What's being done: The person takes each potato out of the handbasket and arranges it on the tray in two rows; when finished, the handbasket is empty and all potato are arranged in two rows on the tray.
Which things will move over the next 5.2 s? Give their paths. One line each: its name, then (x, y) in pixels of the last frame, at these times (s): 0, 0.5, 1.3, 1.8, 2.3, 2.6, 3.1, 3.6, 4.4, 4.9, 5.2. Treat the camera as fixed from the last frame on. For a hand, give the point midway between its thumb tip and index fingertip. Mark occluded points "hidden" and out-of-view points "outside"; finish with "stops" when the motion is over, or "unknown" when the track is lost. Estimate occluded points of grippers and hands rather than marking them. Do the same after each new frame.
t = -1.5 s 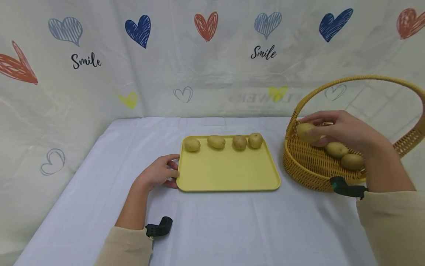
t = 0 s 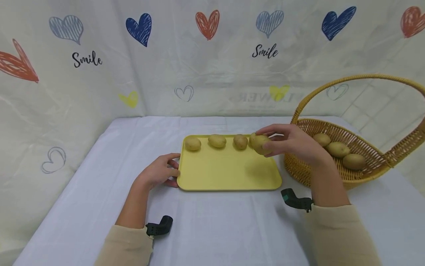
yellow-brown potato: (261, 145) (236, 149) (207, 161) (202, 169) (198, 170) stops
right hand: (266, 141) (239, 147) (209, 159) (206, 167) (204, 167) (203, 168) (203, 169) (208, 164) (217, 151) (231, 142) (243, 139)

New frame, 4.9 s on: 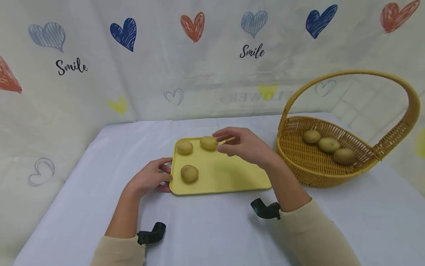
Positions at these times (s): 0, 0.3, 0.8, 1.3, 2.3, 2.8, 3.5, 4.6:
right hand: (221, 143) (232, 139) (252, 136) (267, 137) (302, 126) (311, 123) (314, 120) (315, 134)

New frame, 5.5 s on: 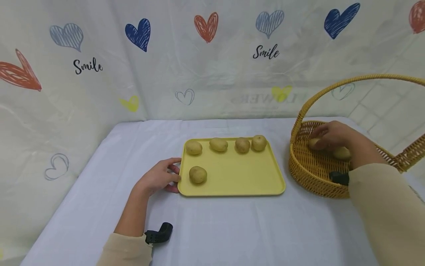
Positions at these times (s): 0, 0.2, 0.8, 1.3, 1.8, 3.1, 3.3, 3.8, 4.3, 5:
yellow-brown potato: (318, 144) (318, 142) (321, 132) (320, 126) (318, 124) (307, 131) (303, 131) (283, 136) (269, 139) (250, 144)
right hand: (321, 142) (321, 140) (324, 130) (323, 122) (321, 119) (312, 127) (308, 128) (289, 133) (274, 136) (255, 143)

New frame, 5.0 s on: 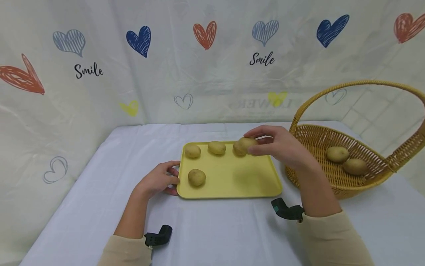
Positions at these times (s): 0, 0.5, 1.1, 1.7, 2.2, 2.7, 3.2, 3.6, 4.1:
yellow-brown potato: (248, 146) (237, 152) (225, 166) (224, 174) stops
right hand: (253, 145) (241, 152) (227, 166) (225, 173) (226, 175) (228, 174) (230, 167) (232, 161) (242, 149)

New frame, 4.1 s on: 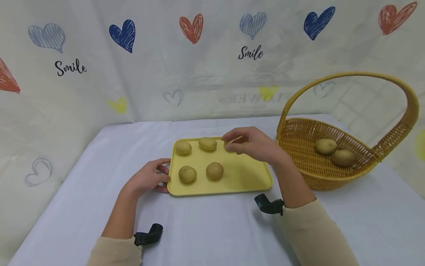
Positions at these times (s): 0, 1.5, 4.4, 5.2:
yellow-brown potato: (325, 146) (325, 146) (315, 152) (311, 144)
right hand: (230, 145) (284, 127) (321, 150) (314, 140)

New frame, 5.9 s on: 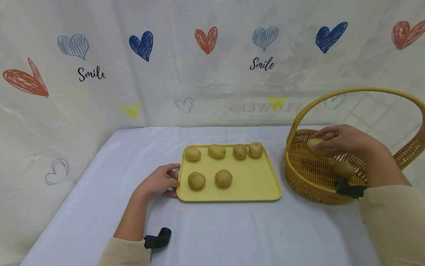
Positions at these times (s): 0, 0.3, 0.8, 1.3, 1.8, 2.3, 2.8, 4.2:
yellow-brown potato: (317, 146) (317, 145) (314, 141) (313, 139) (306, 138) (297, 139) (290, 141) (259, 155)
right hand: (320, 143) (319, 140) (317, 136) (316, 135) (310, 134) (302, 136) (294, 138) (262, 154)

